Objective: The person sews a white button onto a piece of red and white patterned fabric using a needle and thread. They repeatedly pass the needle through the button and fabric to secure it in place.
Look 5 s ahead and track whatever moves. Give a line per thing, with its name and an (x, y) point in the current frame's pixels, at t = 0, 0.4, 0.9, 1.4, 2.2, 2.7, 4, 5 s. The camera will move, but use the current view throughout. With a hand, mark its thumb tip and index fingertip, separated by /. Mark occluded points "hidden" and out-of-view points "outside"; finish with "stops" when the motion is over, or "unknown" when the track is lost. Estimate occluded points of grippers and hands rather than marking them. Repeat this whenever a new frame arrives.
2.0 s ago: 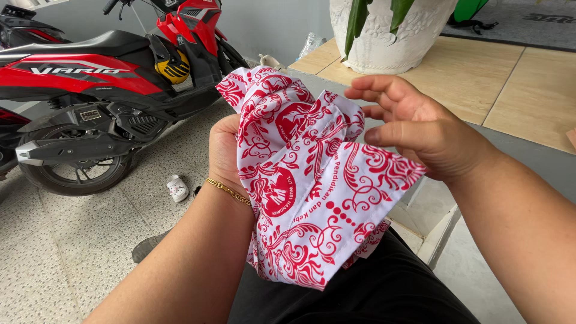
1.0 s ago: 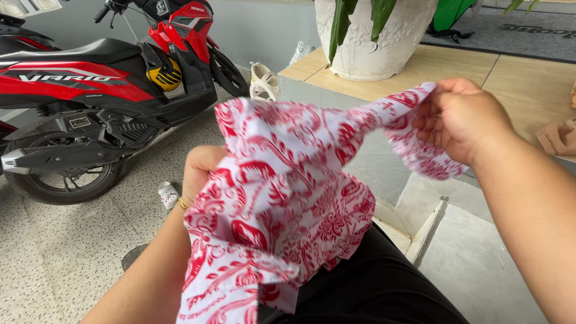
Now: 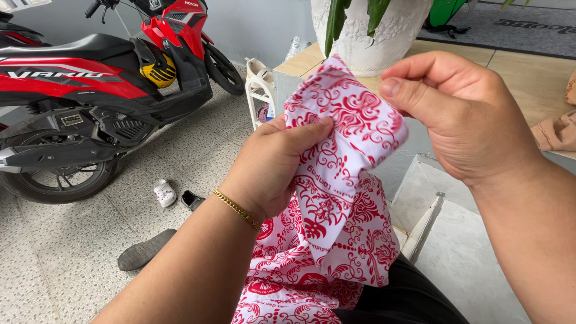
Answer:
red and white patterned fabric: (328, 202) (338, 209) (339, 209) (348, 214) (349, 228) (350, 228) (348, 233) (344, 240)
left hand: (328, 122)/(340, 121) (351, 136)/(327, 96) (344, 124)/(342, 111) (314, 156)/(321, 154) (343, 132)/(360, 139) (342, 128)/(357, 144) (353, 139)/(358, 158) (362, 139)/(366, 154)
right hand: (395, 87)/(385, 77) (381, 89)/(369, 91) (392, 88)/(358, 98) (405, 73)/(379, 83) (396, 91)/(377, 94) (399, 103)/(370, 113) (375, 132)/(360, 142) (373, 153)/(360, 167)

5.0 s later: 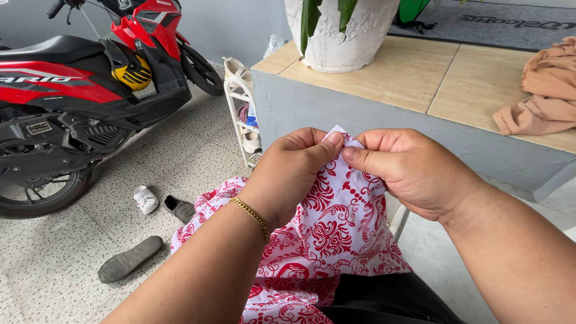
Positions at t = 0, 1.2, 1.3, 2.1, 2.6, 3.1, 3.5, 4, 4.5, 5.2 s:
red and white patterned fabric: (324, 238) (431, 230) (426, 231) (407, 234) (410, 232) (409, 236) (417, 237) (469, 266) (487, 279) (478, 272)
left hand: (336, 136)/(342, 151) (436, 128)/(447, 136) (434, 129)/(443, 136) (405, 139)/(416, 140) (425, 131)/(421, 151) (420, 142)/(425, 152) (460, 152)/(459, 161) outside outside outside
right hand: (348, 150)/(337, 164) (469, 137)/(452, 144) (461, 138)/(446, 146) (438, 145)/(424, 149) (440, 146)/(423, 153) (449, 144)/(427, 155) (481, 167)/(466, 168) outside outside outside

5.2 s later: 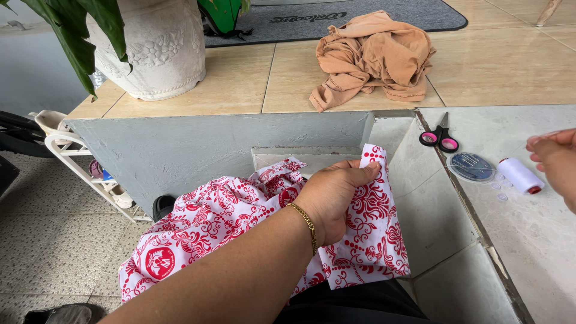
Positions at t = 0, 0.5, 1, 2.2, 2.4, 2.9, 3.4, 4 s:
red and white patterned fabric: (337, 248) (299, 244) (295, 240) (260, 244) (257, 245) (249, 246) (258, 250) (242, 235)
sewing needle with white thread: (531, 139) (482, 72) hidden hidden hidden (295, 133) (288, 156) (358, 155)
left hand: (378, 165)/(380, 167) (342, 152)/(336, 121) (329, 156)/(336, 138) (244, 161)/(251, 113) (241, 161)/(250, 120) (243, 151)/(252, 141) (267, 150)/(273, 153) (181, 116)/(190, 115)
right hand: (534, 138)/(533, 145) (480, 77)/(475, 81) (500, 12)/(491, 8) (296, 137)/(284, 129) (291, 140)/(280, 131) (303, 137)/(293, 118) (298, 151)/(296, 142) (359, 152)/(359, 148)

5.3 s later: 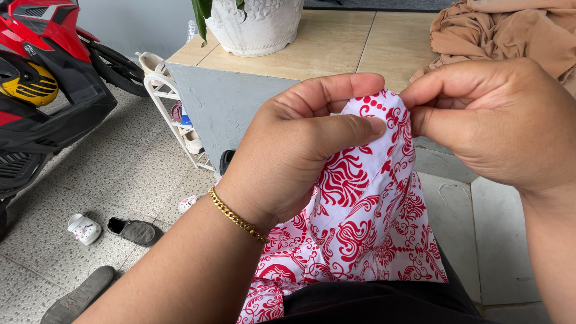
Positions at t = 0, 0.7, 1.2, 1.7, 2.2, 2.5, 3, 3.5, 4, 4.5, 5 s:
red and white patterned fabric: (356, 221) (354, 222) (353, 221) (353, 220) (354, 220) (353, 220) (354, 223) (386, 229) (360, 193) (360, 204) (362, 197)
sewing needle with white thread: (404, 105) (401, 104) (401, 103) (401, 102) (397, 99) (391, 102) (379, 115) (462, 129) (567, 183) (565, 189) (538, 167)
right hand: (413, 115)/(399, 102) (410, 117)/(396, 106) (408, 120)/(390, 109) (404, 124)/(386, 112) (405, 125)/(387, 114) (413, 114)/(393, 94) (397, 121)/(390, 115) (490, 112)/(478, 107) outside outside outside

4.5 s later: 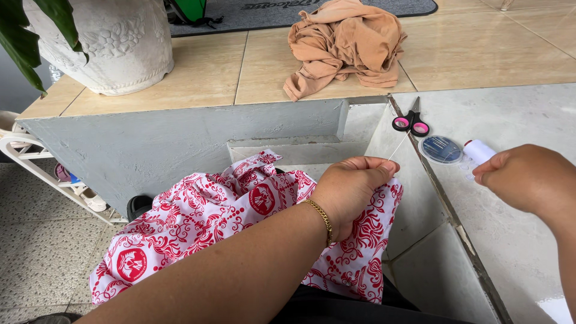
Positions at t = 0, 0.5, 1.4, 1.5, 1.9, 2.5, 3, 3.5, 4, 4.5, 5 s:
red and white patterned fabric: (261, 207) (258, 200) (237, 228) (231, 229) (222, 232) (220, 240) stops
sewing needle with white thread: (396, 149) (374, 138) (211, 110) (205, 112) (193, 120) (216, 130) (217, 131) (213, 128) (215, 129) (217, 129) (218, 126)
small white button: (471, 177) (416, 156) (263, 97) (246, 97) (226, 104) (236, 109) (240, 108) (239, 107) (231, 107) (229, 113) (223, 117)
left hand: (391, 166)/(397, 171) (370, 155)/(376, 158) (205, 135)/(217, 136) (198, 138)/(210, 139) (186, 145)/(201, 145) (205, 156)/(215, 156) (206, 157)/(216, 158) (202, 154)/(213, 158) (204, 155)/(214, 155) (207, 155)/(218, 154) (209, 153)/(219, 152)
right hand: (472, 178)/(479, 181) (469, 185)/(482, 181) (278, 94)/(261, 90) (258, 96)/(244, 89) (236, 104)/(227, 98) (243, 98)/(230, 102) (247, 100)/(236, 102) (253, 107)/(237, 99) (240, 109)/(230, 99) (239, 112)/(227, 105) (236, 118)/(223, 109)

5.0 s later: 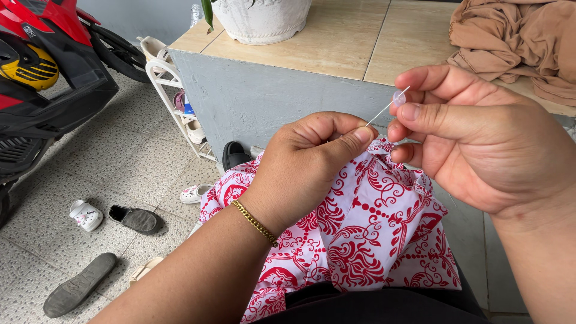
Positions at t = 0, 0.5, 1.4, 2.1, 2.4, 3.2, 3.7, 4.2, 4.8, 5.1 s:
red and white patterned fabric: (351, 229) (351, 229) (345, 223) (343, 226) (347, 222) (346, 214) stops
sewing needle with white thread: (387, 107) (392, 101) outside (390, 155) (375, 148) (534, 31) (559, 76) (532, 114) (561, 136) outside
small white button: (399, 98) (370, 125) (349, 144) (331, 144) (339, 142) (361, 135) (351, 127) (352, 131) (346, 134) (336, 133)
left hand: (367, 135)/(372, 137) (363, 143)/(370, 138) (337, 154)/(337, 124) (335, 143)/(335, 137) (344, 161)/(338, 140) (314, 128)/(316, 128) (323, 137)/(317, 134) (333, 143)/(335, 138) (335, 145)/(327, 140) (331, 141)/(322, 144)
right hand: (418, 103)/(404, 89) (414, 97)/(400, 93) outside/(529, 19) (401, 138)/(388, 141) (390, 150)/(382, 148) (545, 28)/(541, 45) outside outside outside outside/(552, 55)

